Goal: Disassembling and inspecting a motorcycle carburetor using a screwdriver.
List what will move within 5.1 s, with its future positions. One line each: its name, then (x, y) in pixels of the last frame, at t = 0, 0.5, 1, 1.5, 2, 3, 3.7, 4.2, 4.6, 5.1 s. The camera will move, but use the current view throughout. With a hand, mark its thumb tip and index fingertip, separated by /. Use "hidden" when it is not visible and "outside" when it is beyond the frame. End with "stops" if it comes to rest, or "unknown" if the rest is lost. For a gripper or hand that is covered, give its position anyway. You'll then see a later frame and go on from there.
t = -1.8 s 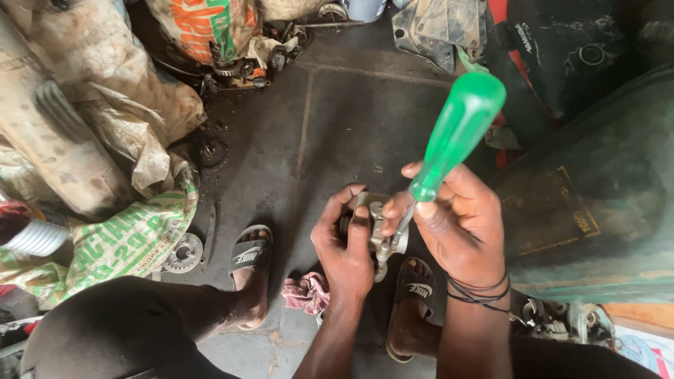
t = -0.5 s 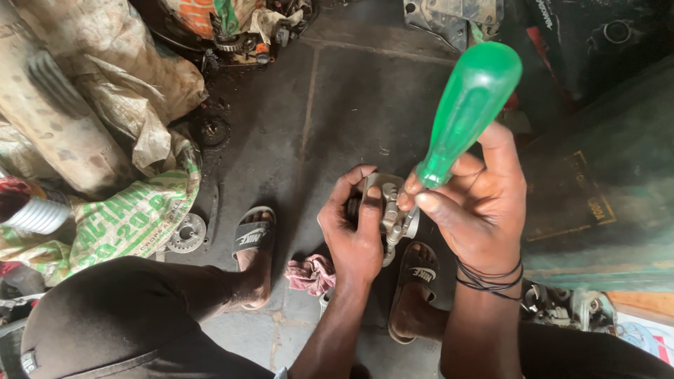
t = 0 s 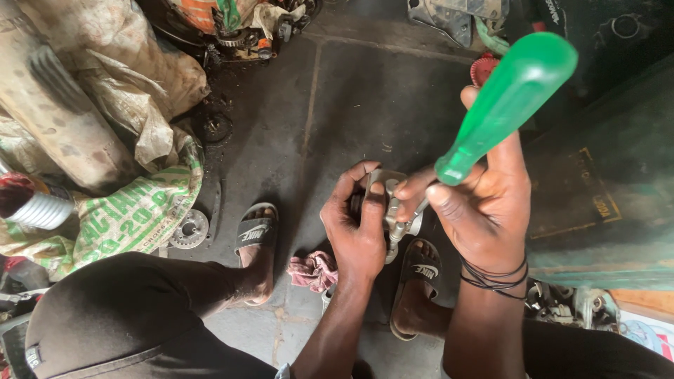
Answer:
green-handled screwdriver: (487, 124) (499, 125) (501, 132) (474, 123) (498, 122) (473, 115) (495, 111) (514, 108) (511, 99) (404, 178)
metal carburetor: (390, 208) (393, 209) (392, 209) (393, 209) (392, 207) (393, 208) (392, 207) (391, 206) (377, 202) (368, 197)
left hand: (376, 186)/(377, 168) (378, 186)/(378, 168) (378, 187)/(379, 168) (377, 188)/(378, 167) (377, 185)/(377, 167) (376, 185)/(378, 166) (376, 185)/(377, 166) (376, 183)/(377, 165) (356, 180)/(359, 163) (345, 181)/(349, 165)
right hand: (436, 186)/(478, 99) (432, 188)/(459, 121) (443, 195)/(437, 187) (431, 192)/(434, 174) (444, 191)/(440, 177) (431, 186)/(438, 176) (443, 181)/(432, 168) (460, 175)/(444, 164) (492, 127)/(476, 112) (397, 214)/(395, 212)

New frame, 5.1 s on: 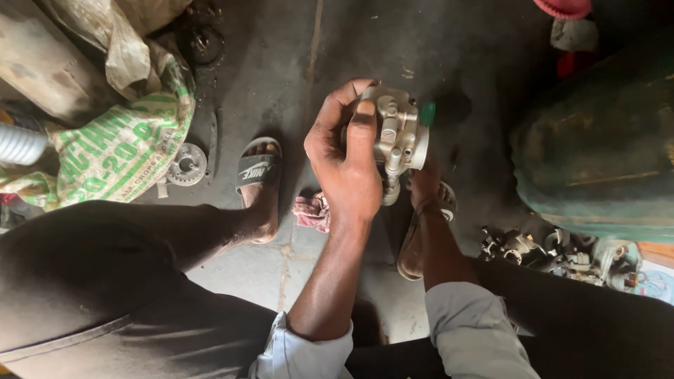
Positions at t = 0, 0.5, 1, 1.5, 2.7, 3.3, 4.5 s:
green-handled screwdriver: (428, 114) (445, 117) (644, 57) (620, 108) hidden (624, 65) (585, 141)
metal carburetor: (393, 134) (391, 128) (404, 141) (417, 151) (397, 145) (451, 239) (431, 227)
left hand: (365, 110)/(372, 89) (364, 104)/(369, 87) (372, 117)/(380, 79) (397, 128)/(402, 89) (374, 119)/(379, 92) (451, 250)/(483, 102) (421, 219)/(463, 98)
right hand: (415, 154)/(413, 153) (419, 146)/(418, 137) (504, 87)/(495, 72) (453, 128)/(458, 109) (409, 168)/(408, 175) (517, 112)/(513, 116) (474, 166)/(477, 158)

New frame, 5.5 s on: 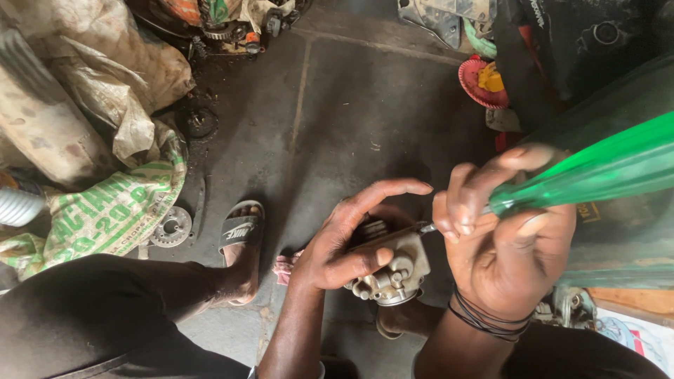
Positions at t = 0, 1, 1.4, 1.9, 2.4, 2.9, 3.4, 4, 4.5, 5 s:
green-handled screwdriver: (569, 183) (525, 172) (501, 124) (490, 118) (438, 114) (457, 115) (494, 107) (492, 122) (455, 109) (510, 107)
metal carburetor: (390, 265) (392, 253) (390, 250) (383, 251) (386, 243) stops
left hand: (384, 264)/(419, 183) (385, 250)/(413, 175) (383, 242)/(406, 173) (372, 239)/(397, 173) (374, 230)/(394, 166) (376, 233)/(393, 161) (374, 236)/(394, 160) stops
right hand: (550, 222)/(502, 168) (485, 233)/(456, 187) (476, 187)/(455, 161) (436, 181)/(449, 130) (423, 181)/(416, 165) (425, 184)/(424, 166) (441, 176)/(429, 166) (446, 181)/(425, 174) (433, 184)/(431, 163) (441, 182)/(427, 171)

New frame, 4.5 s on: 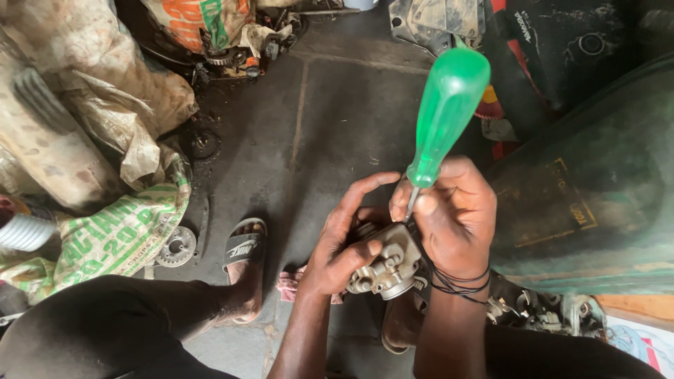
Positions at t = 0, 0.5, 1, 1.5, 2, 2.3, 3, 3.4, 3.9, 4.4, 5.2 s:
green-handled screwdriver: (442, 128) (493, 125) (485, 123) (486, 126) (473, 118) (449, 118) (492, 128) (470, 138) (491, 129) (485, 127) (469, 115)
right hand: (424, 200)/(423, 179) (432, 197)/(420, 186) (433, 195)/(427, 182) (423, 201)/(406, 186) (425, 194)/(420, 170) (429, 191)/(410, 180) (436, 198)/(421, 197) (428, 200)/(423, 188) (439, 196)/(423, 186) (433, 199)/(429, 166) (433, 198)/(430, 162)

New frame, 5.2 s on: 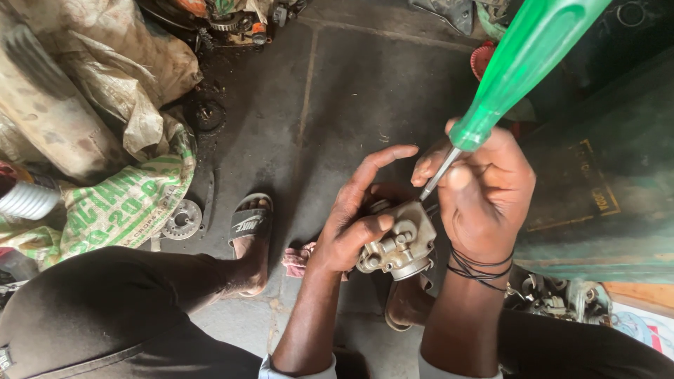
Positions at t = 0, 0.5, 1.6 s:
green-handled screwdriver: (503, 84) (555, 91) (588, 118)
left hand: (389, 228)/(405, 148) (385, 230)/(405, 148) (384, 214)/(423, 170)
right hand: (457, 176)/(454, 137) (490, 157)/(472, 142) (537, 160)/(513, 142)

